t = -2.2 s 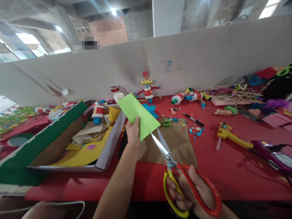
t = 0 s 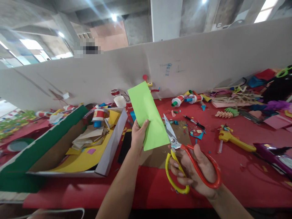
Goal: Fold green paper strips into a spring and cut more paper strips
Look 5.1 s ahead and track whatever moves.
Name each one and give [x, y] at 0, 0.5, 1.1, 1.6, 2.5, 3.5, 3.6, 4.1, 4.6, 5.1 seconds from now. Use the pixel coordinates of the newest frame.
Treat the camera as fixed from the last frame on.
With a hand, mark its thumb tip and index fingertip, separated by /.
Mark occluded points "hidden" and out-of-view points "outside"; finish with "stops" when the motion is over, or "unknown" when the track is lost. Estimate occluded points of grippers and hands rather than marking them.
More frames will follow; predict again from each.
light green paper sheets: [148, 116] [154, 118] [158, 122] [156, 126] [140, 120] [143, 122] [147, 123] [157, 126] [150, 127] [144, 121]
red and yellow scissors: [179, 150] [180, 145] [182, 141] [179, 141] [183, 115] [178, 111] stops
left hand: [149, 121]/[147, 117] [153, 122]/[150, 118] [154, 124]/[154, 121] [153, 123]/[153, 121] [140, 119]/[139, 118] [143, 120]/[142, 120] [146, 122]/[146, 121] [158, 130]/[154, 123] [148, 129]/[145, 125] [148, 127]/[140, 122]
right hand: [193, 144]/[174, 152] [195, 140]/[178, 150] [195, 138]/[176, 143] [189, 139]/[174, 147] [179, 119]/[178, 113] [159, 118]/[157, 117] [160, 127]/[158, 123] [168, 132]/[166, 129] [162, 135]/[162, 133] [161, 135]/[163, 130]

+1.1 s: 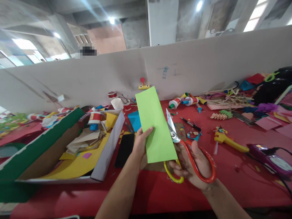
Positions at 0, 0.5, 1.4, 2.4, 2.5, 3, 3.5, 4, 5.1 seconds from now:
light green paper sheets: [155, 125] [154, 128] [138, 123] [141, 125] [145, 125] [155, 129] [148, 129] [142, 124] [156, 117]
red and yellow scissors: [179, 144] [176, 144] [180, 117] [175, 113] stops
left hand: [151, 127]/[151, 124] [151, 125]/[151, 124] [138, 122]/[137, 121] [140, 123]/[139, 123] [144, 124]/[143, 124] [156, 133]/[151, 126] [145, 132]/[143, 127] [145, 130]/[138, 125] [151, 132]/[148, 128]
right hand: [192, 141]/[174, 145] [186, 142]/[172, 150] [176, 121]/[175, 116] [156, 120]/[154, 120] [157, 130]/[156, 126] [165, 134]/[164, 132] [160, 137]/[159, 135] [159, 137]/[160, 132] [175, 125]/[174, 118]

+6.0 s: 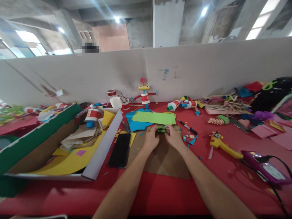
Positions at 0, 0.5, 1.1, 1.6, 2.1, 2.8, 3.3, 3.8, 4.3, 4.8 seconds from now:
yellow paper strip: [108, 117] [108, 117] [108, 117] [108, 117] [123, 131] [151, 157] [146, 153] [158, 156] [158, 153] [159, 150]
left hand: [158, 136]/[159, 126] [158, 139]/[160, 134] [148, 163]/[156, 160] [119, 134]/[123, 131] unknown
right hand: [167, 133]/[165, 125] [166, 129]/[163, 128] [159, 150]/[158, 155] [167, 143]/[163, 143] [168, 142]/[164, 141] [176, 134]/[164, 128] [164, 159]/[160, 154] [183, 167]/[174, 163] [184, 161]/[180, 162] [179, 149]/[181, 150]

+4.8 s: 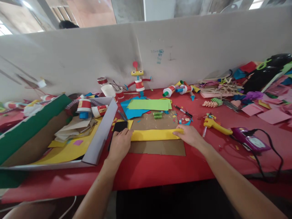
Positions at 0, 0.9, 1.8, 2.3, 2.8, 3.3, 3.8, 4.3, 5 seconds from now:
yellow paper strip: [156, 134] [155, 134] [156, 133] [156, 134] [156, 135] [159, 135] [158, 136] [149, 101] [169, 105]
left hand: [130, 134]/[133, 132] [130, 132]/[135, 130] [168, 151]/[170, 138] [164, 151]/[165, 137] [150, 146]/[144, 133] [136, 138]/[136, 131] [134, 136]/[139, 130] [159, 122]/[160, 119] [147, 120]/[144, 115]
right hand: [175, 132]/[177, 132] [176, 131]/[177, 127] [178, 131]/[179, 123] [169, 150]/[168, 137] [169, 149]/[168, 137] [169, 148]/[170, 137] [172, 146]/[171, 136] [156, 119]/[155, 116] [174, 108]/[174, 109]

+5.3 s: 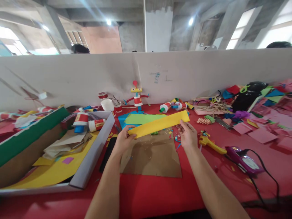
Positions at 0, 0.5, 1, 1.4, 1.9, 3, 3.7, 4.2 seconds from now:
yellow paper strip: [159, 125] [161, 131] [152, 133] [151, 139] [161, 164] [150, 139] [150, 151] [146, 138]
left hand: [137, 134]/[135, 127] [130, 134]/[133, 131] [123, 128]/[124, 124] [124, 129]/[119, 124] [137, 133]/[135, 126] [127, 126]/[129, 126] [127, 127]/[126, 128] [151, 136]/[150, 134]
right hand: [181, 121]/[182, 122] [191, 120]/[186, 124] [173, 131]/[172, 125] [171, 140]/[170, 137] [152, 146]/[149, 144] [158, 144]/[155, 148] [159, 152]/[160, 158] [155, 146]/[155, 151]

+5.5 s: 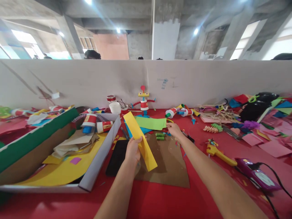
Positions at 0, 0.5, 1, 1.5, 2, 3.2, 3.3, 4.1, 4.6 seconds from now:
red and yellow scissors: [168, 122] [165, 124] [165, 116] [180, 120] [170, 142] [176, 154] [174, 171] [173, 186] [177, 185]
yellow paper strip: [140, 140] [143, 141] [144, 141] [146, 141] [145, 142] [141, 133] [142, 135] [146, 135] [148, 134]
left hand: [144, 137]/[143, 135] [145, 138]/[144, 135] [145, 138]/[143, 135] [147, 139]/[144, 135] [146, 139]/[142, 136] [147, 138]/[144, 134] [147, 137]/[144, 134] [150, 139]/[147, 134] [155, 144]/[151, 134]
right hand: [168, 128]/[164, 126] [166, 129]/[165, 124] [169, 115]/[166, 112] [176, 121]/[177, 116] [172, 142]/[171, 148] [182, 153]/[169, 153] [185, 171]/[167, 167] [183, 179]/[167, 184] [188, 177]/[174, 188]

